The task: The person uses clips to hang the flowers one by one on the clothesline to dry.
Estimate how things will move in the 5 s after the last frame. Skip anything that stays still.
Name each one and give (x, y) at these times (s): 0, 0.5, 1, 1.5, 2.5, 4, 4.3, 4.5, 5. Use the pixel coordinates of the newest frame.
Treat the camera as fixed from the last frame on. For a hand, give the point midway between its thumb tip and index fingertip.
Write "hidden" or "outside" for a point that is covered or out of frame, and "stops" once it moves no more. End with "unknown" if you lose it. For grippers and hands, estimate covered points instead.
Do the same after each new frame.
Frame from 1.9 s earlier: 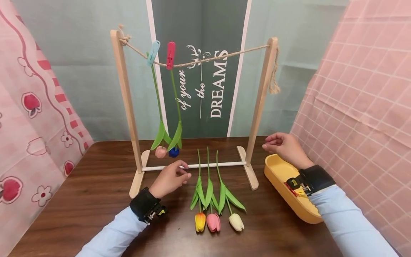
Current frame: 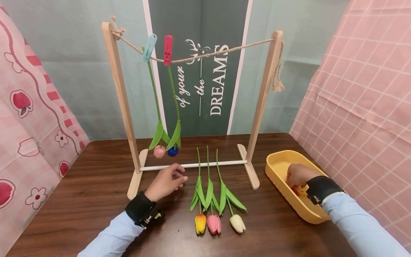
red clothespin: (295, 190) (295, 190) (293, 187) (291, 186) (292, 173) (264, 160) (258, 159) (255, 158) (253, 155)
left hand: (189, 176) (189, 177) (189, 177) (189, 177) (192, 178) (204, 177) stops
right hand: (295, 188) (298, 188) (300, 191) (304, 196) (301, 182) (270, 166) (264, 165) (261, 164) (260, 160)

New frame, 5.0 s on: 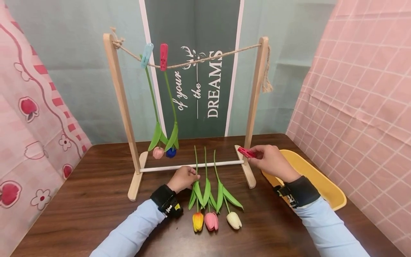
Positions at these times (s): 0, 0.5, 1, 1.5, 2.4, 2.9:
yellow-orange tulip: (196, 191) (196, 187) (197, 181) (195, 161) (191, 129) (191, 123)
red clothespin: (247, 153) (242, 142) (235, 121) (227, 97) (206, 58) (193, 49)
left hand: (202, 178) (201, 172) (204, 167) (202, 159) (200, 133) (199, 127)
right hand: (254, 158) (249, 145) (245, 122) (237, 91) (210, 42) (197, 30)

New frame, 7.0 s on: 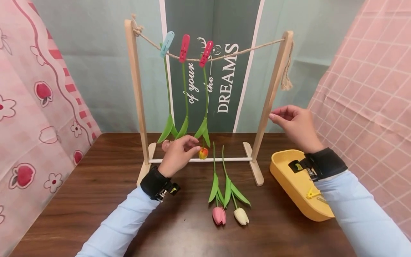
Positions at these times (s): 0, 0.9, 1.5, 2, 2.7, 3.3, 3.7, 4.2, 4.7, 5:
yellow clothespin: (313, 194) (313, 194) (313, 194) (313, 194) (313, 193) (311, 193) (312, 193) (313, 192) (308, 181) (304, 174)
left hand: (202, 146) (200, 150) (200, 157) (204, 171) (216, 179) (220, 179) stops
right hand: (277, 115) (303, 156) (313, 181) (318, 188) (319, 190) (318, 192) (320, 194) (321, 191) (316, 182) (310, 173)

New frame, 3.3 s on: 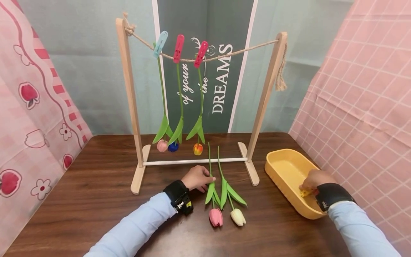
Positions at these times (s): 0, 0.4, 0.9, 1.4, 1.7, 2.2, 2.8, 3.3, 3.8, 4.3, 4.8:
pink tulip: (212, 188) (212, 188) (212, 188) (212, 188) (212, 187) (213, 185) (217, 178) (219, 168) (222, 150) (223, 134) (222, 123)
yellow clothespin: (306, 191) (307, 192) (308, 191) (302, 180) (298, 173) (291, 153) (284, 137) (274, 120) (266, 100) (259, 70) (244, 46)
left hand: (216, 180) (216, 181) (216, 181) (216, 183) (217, 181) (219, 178) (222, 170) (224, 163) (227, 151) (229, 137) (228, 128)
right hand: (312, 190) (314, 192) (315, 189) (310, 180) (304, 172) (297, 149) (291, 132) (282, 115) (275, 92) (268, 61) (254, 34)

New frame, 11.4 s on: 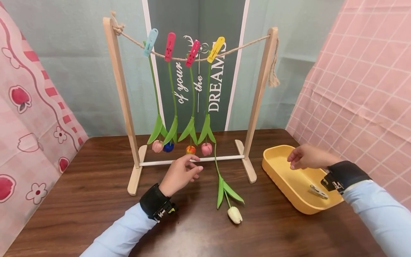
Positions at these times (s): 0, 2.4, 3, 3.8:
gray clothespin: (319, 191) hidden (304, 169) (290, 141)
left hand: (205, 166) (206, 170) (208, 171) (217, 173)

